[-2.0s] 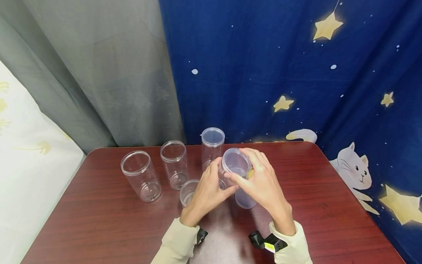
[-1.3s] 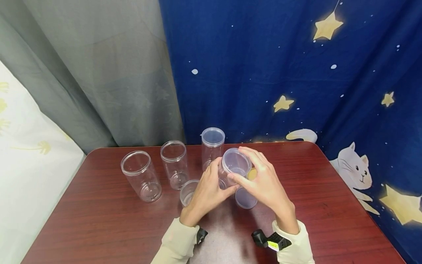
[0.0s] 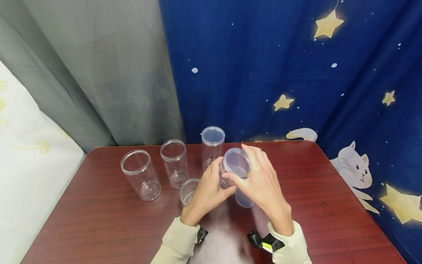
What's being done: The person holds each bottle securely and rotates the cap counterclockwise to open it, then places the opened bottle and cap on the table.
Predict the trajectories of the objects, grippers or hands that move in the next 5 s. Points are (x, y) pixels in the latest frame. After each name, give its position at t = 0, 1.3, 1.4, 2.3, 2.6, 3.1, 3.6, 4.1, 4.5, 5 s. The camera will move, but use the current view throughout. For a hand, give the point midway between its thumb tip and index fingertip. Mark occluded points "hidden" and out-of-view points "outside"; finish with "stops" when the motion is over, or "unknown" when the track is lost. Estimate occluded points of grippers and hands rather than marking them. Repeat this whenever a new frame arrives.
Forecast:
small translucent plastic lid: (237, 162) (236, 162) (236, 162) (238, 163) (237, 163) (238, 163) (242, 160) (249, 156) (256, 154) (263, 155)
right hand: (229, 160) (229, 163) (229, 163) (228, 162) (227, 163) (228, 164) (232, 160) (242, 154) (248, 150) (255, 150)

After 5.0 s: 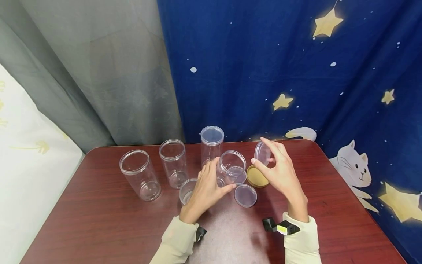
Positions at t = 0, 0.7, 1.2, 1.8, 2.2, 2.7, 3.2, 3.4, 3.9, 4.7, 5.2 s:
small translucent plastic lid: (262, 154) (274, 160) (278, 165) (279, 168) (279, 170) (279, 173) (281, 173) (282, 174) (283, 179) stops
right hand: (254, 150) (265, 157) (270, 162) (271, 166) (271, 168) (273, 172) (276, 173) (278, 173) (283, 183) (283, 185) (282, 181)

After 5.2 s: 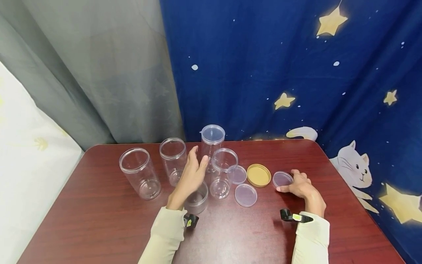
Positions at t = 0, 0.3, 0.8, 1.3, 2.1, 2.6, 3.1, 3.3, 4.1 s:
tall clear plastic jar: (212, 150) (212, 150) (211, 149) (211, 149) (206, 143) (199, 134) (194, 134) (200, 142) (212, 167)
wide translucent plastic lid: (212, 133) (212, 133) (213, 134) (212, 135) (206, 127) (196, 117) (199, 114) (208, 124) (224, 150)
left hand: (198, 151) (199, 149) (205, 146) (206, 146) (201, 139) (196, 129) (192, 131) (198, 139) (210, 166)
right hand: (282, 181) (281, 175) (273, 166) (267, 162) (266, 160) (265, 156) (260, 156) (258, 156) (248, 158)

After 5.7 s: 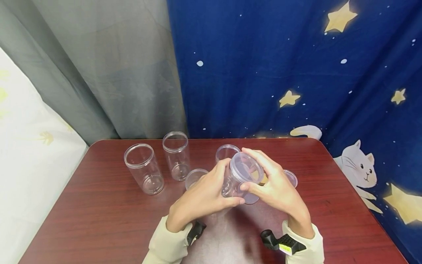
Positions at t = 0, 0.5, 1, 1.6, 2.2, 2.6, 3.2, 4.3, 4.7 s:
tall clear plastic jar: (231, 185) (228, 188) (225, 190) stops
wide translucent plastic lid: (247, 168) (244, 170) (242, 173) (240, 176) stops
left hand: (236, 180) (233, 182) (230, 184) (229, 186) stops
right hand: (236, 168) (233, 170) (232, 173) (231, 178) (234, 172) (235, 174) (231, 175) stops

